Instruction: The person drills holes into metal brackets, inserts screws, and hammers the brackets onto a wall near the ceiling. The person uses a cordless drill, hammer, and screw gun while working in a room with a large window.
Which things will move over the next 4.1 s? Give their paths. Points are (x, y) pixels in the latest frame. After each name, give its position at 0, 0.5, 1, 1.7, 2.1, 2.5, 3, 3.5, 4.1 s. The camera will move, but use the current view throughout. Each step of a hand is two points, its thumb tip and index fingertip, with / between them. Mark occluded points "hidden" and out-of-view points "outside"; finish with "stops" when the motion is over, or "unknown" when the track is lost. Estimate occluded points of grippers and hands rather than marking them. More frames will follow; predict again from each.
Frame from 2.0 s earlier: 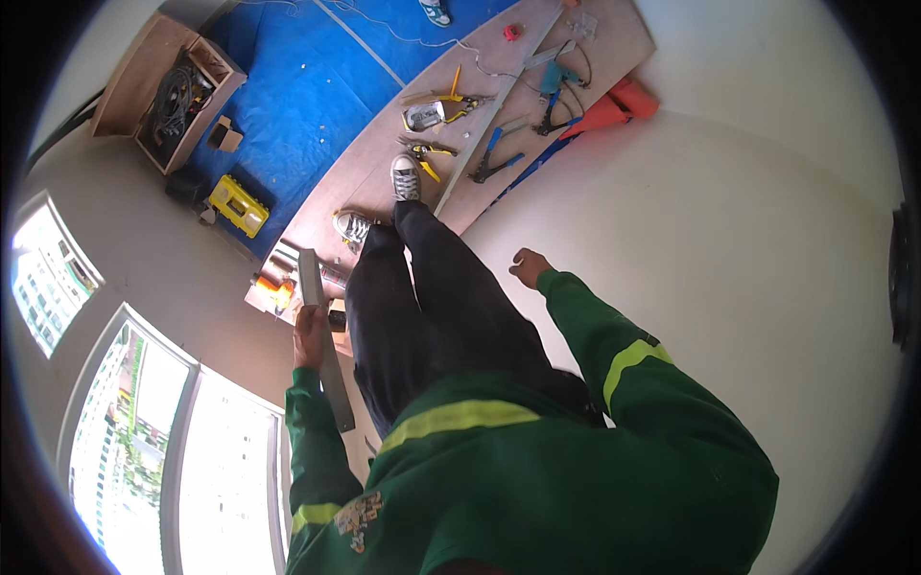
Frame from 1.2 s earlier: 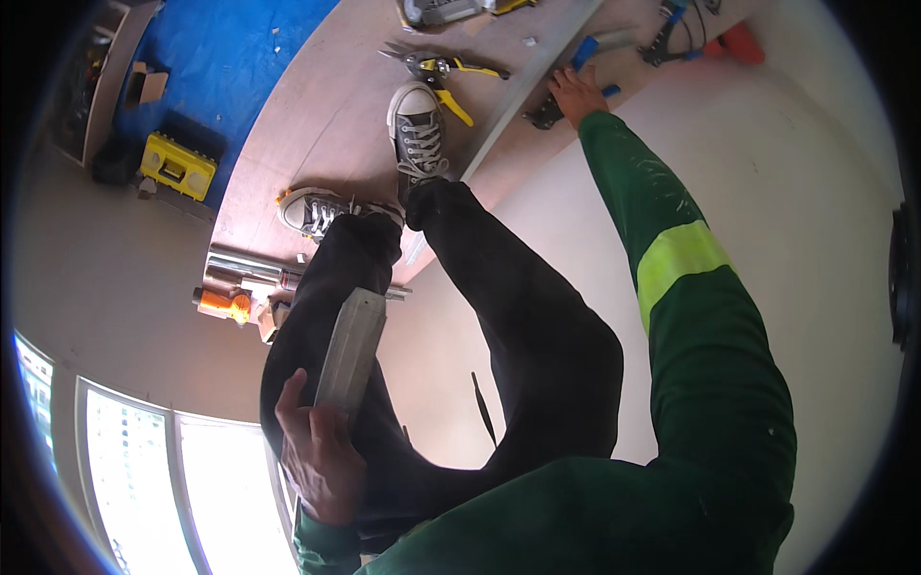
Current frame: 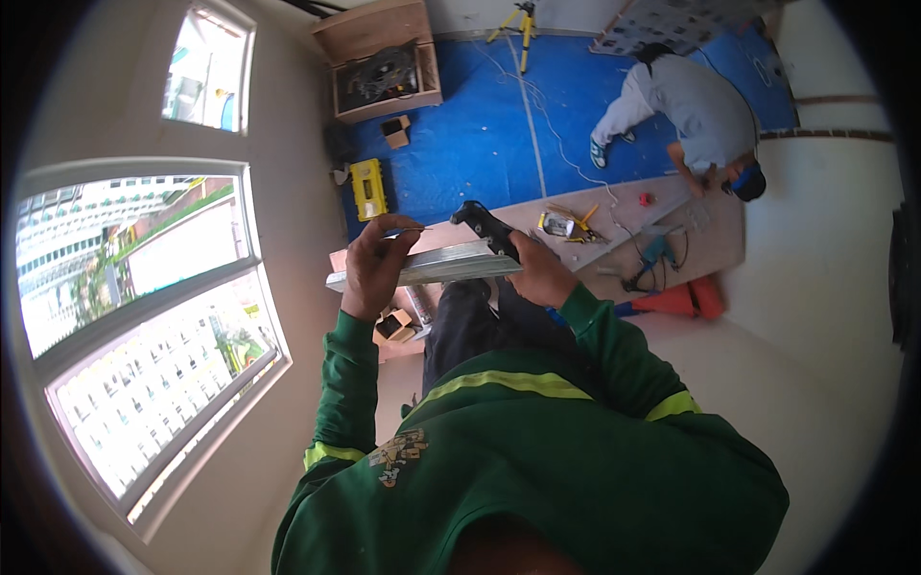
grey metal channel bracket: (429, 267) (403, 281) (402, 288) (381, 288) (369, 284) (362, 291) (381, 282) (430, 346) (428, 414)
blue-handled hand rivet gun: (495, 236) (444, 237) (441, 238) (418, 231) (409, 224) (406, 229) (403, 205) (326, 209) (311, 275)
small metal rivet: (426, 227) (394, 231) (389, 232) (358, 233) (360, 220) (355, 224) hidden hidden hidden
left hand: (411, 234)/(410, 227) (384, 248)/(377, 239) (374, 249)/(367, 242) (353, 247)/(343, 239) (350, 239)/(342, 230) (346, 241)/(341, 234) (363, 242)/(333, 205) (393, 300)/(402, 304) (384, 373)/(396, 355)
right hand: (497, 263)/(507, 247) (465, 272)/(471, 267) (465, 272)/(484, 278) (451, 267)/(460, 262) (443, 260)/(454, 259) (437, 266)/(447, 263) (426, 247)/(428, 243) (355, 198)/(354, 189) (330, 225)/(351, 259)

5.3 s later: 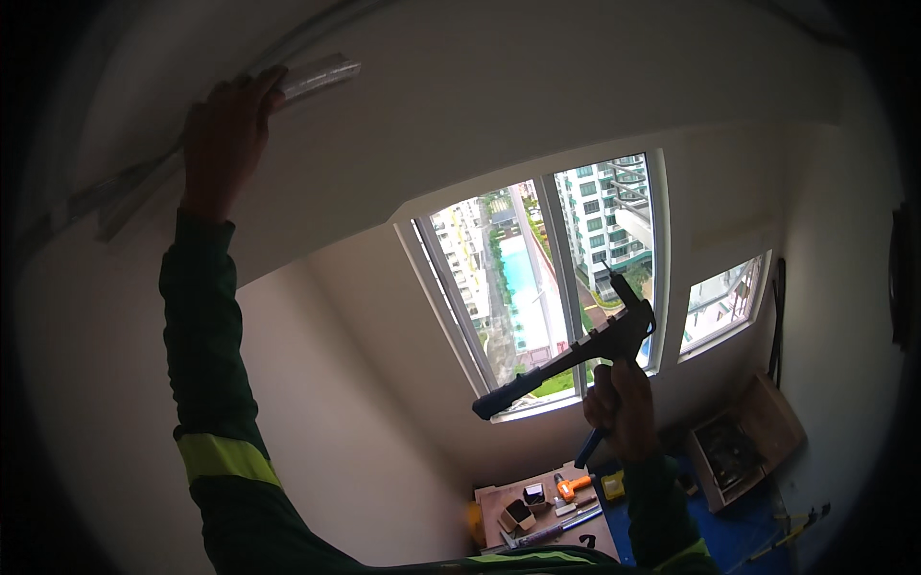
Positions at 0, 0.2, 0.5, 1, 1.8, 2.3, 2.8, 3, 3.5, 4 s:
grey metal channel bracket: (230, 126) (219, 78) (213, 30) (213, 20) (212, 26) outside outside outside outside outside
blue-handled hand rivet gun: (590, 349) (540, 301) (470, 261) (392, 156) (386, 153) (328, 74) (313, 63) stops
small metal rivet: (607, 269) (550, 223) (473, 188) (404, 97) (398, 98) hidden hidden hidden hidden hidden
left hand: (275, 96)/(277, 72) (275, 35)/(278, 21) (271, 8)/outside (264, 0)/outside (274, 6)/outside outside outside outside outside (301, 3)/outside
right hand: (621, 355)/(614, 382) (568, 315)/(571, 336) (497, 271)/(488, 286) (416, 165)/(394, 174) (407, 159)/(388, 172) (339, 81)/(322, 90) (322, 67)/(312, 78) (321, 68)/(311, 80) (329, 65)/(316, 75) (329, 68)/(318, 76)

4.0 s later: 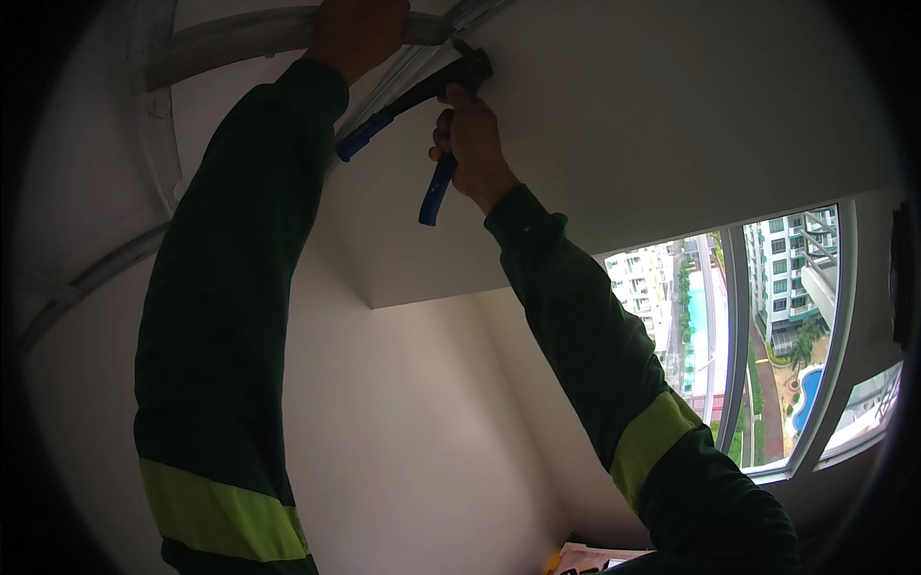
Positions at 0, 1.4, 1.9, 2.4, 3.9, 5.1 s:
grey metal channel bracket: (295, 29) (296, 16) (283, 22) (202, 28) (313, 76) (292, 45)
left hand: (397, 24)/(389, 18) (405, 13)/(388, 10) (406, 11)/(385, 9) (403, 10)/(377, 6) (368, 60)/(385, 19) (389, 33)/(401, 16)

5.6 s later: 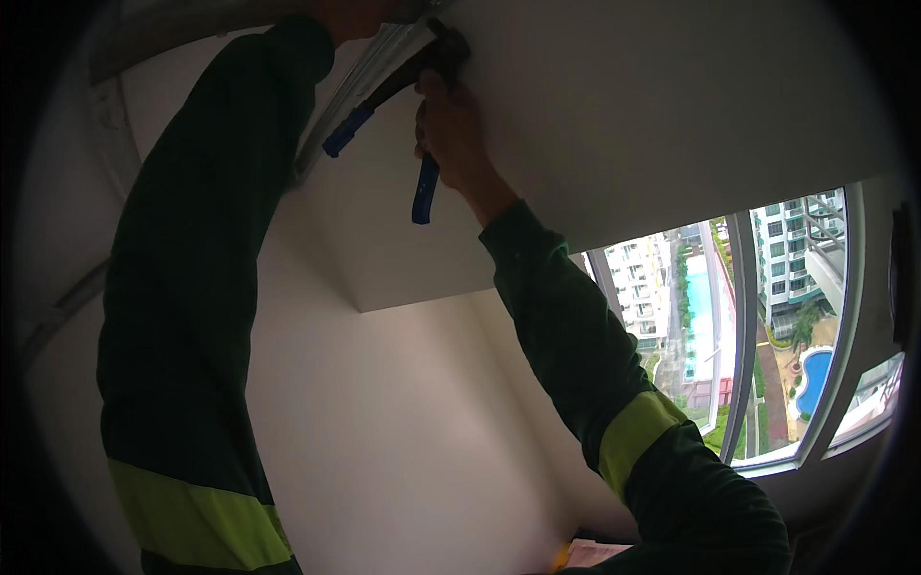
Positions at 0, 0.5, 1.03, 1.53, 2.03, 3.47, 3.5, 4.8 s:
grey metal channel bracket: (252, 11) (249, 2) (243, 8) (200, 16) (180, 32) outside outside hidden
blue-handled hand rivet gun: (407, 75) (407, 73) (405, 75) (402, 74) (394, 71) (578, 501) (591, 516) outside
left hand: (382, 1)/outside (374, 3)/outside (377, 3)/outside (358, 22)/outside (359, 21)/outside (412, 565)/(384, 560) outside unknown
right hand: (424, 73)/(416, 94) (424, 74)/(419, 93) (418, 73)/(421, 98) (417, 73)/(410, 96) (403, 76)/(404, 91) (585, 492)/(592, 494) (594, 513)/(604, 513) outside

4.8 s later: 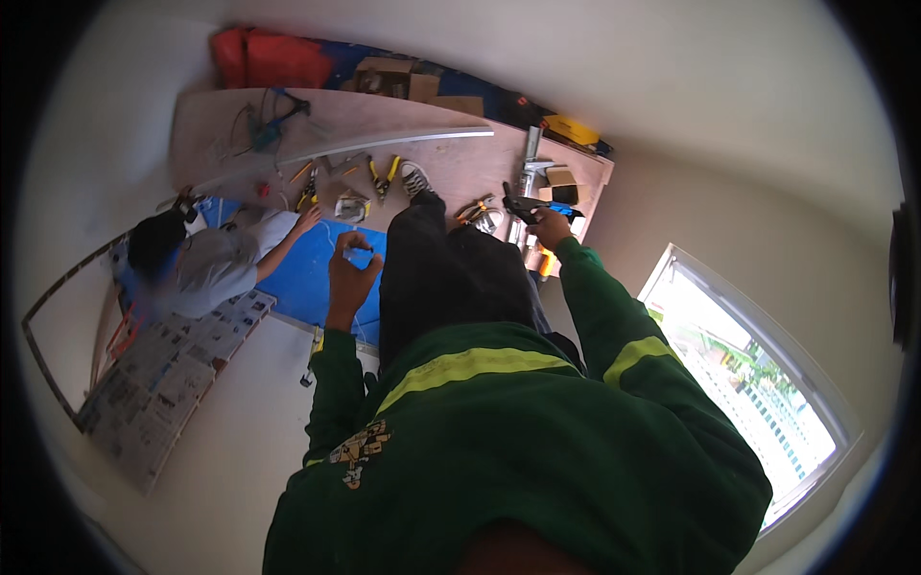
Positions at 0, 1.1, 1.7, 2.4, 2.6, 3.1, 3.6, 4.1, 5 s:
grey metal channel bracket: (358, 257) (373, 260) (349, 286) (363, 250) (340, 229) (319, 224) (315, 228) (316, 241) (346, 241)
blue-handled hand rivet gun: (532, 208) (496, 190) hidden hidden hidden hidden hidden hidden hidden
teal corded power drill: (265, 135) (265, 135) (265, 135) (265, 135) (265, 135) (268, 129) (230, 143) (190, 143) (287, 214)
left hand: (378, 254)/(363, 239) (376, 259)/(370, 247) (316, 273)/(326, 267) (338, 229)/(347, 246) (331, 215)/(338, 226) (321, 215)/(317, 228) (316, 216)/(310, 227) (310, 226)/(309, 243) (339, 213)/(327, 221)
right hand: (526, 232)/(533, 218) (542, 219)/(541, 214) (412, 86)/(414, 84) (286, 111)/(282, 110) (268, 118)/(258, 123) (263, 118)/(253, 131) (229, 132)/(218, 139) (204, 127)/(198, 127) (292, 207)/(288, 205)

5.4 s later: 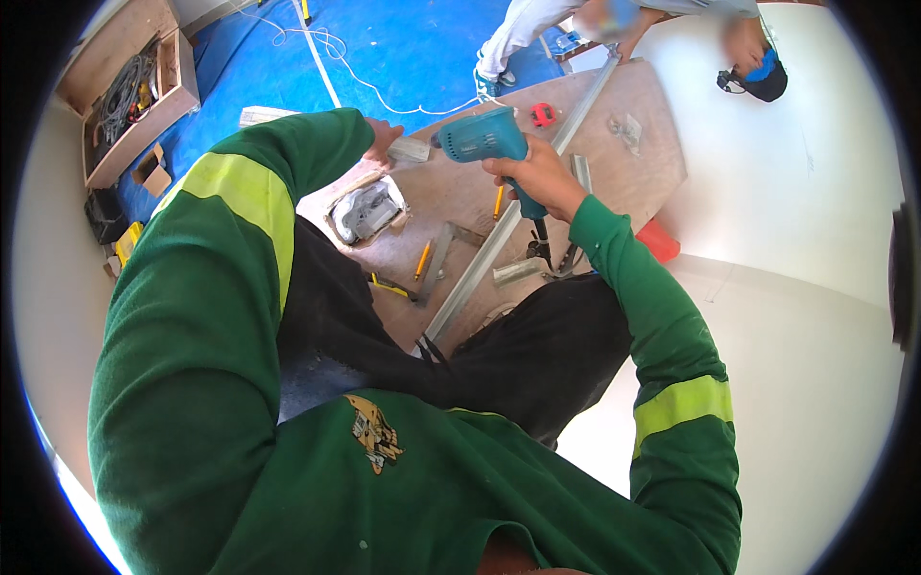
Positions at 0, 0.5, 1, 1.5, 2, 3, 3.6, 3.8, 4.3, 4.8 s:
grey metal channel bracket: (338, 129) (338, 129) (339, 131) (389, 135) (389, 141) (391, 140) (387, 140) (384, 138) (399, 113) (404, 114)
teal corded power drill: (486, 141) (481, 145) (486, 138) (483, 132) (482, 132) (471, 136) (469, 138) (517, 136) (627, 224) (571, 250)
left hand: (385, 171)/(394, 137) (383, 171)/(396, 137) (397, 162)/(396, 129) (394, 157)/(388, 124) (396, 160)/(384, 130) (400, 158)/(382, 129) (399, 159)/(379, 127) (398, 159)/(381, 128) (414, 139)/(408, 107) (415, 138)/(407, 105)
right hand: (487, 165)/(493, 155) (483, 167)/(490, 159) (484, 161)/(491, 153) (480, 155)/(487, 145) (479, 155)/(485, 146) (468, 164)/(476, 147) (469, 169)/(477, 154) (521, 160)/(523, 154) (619, 246)/(608, 235) (588, 263)/(572, 254)

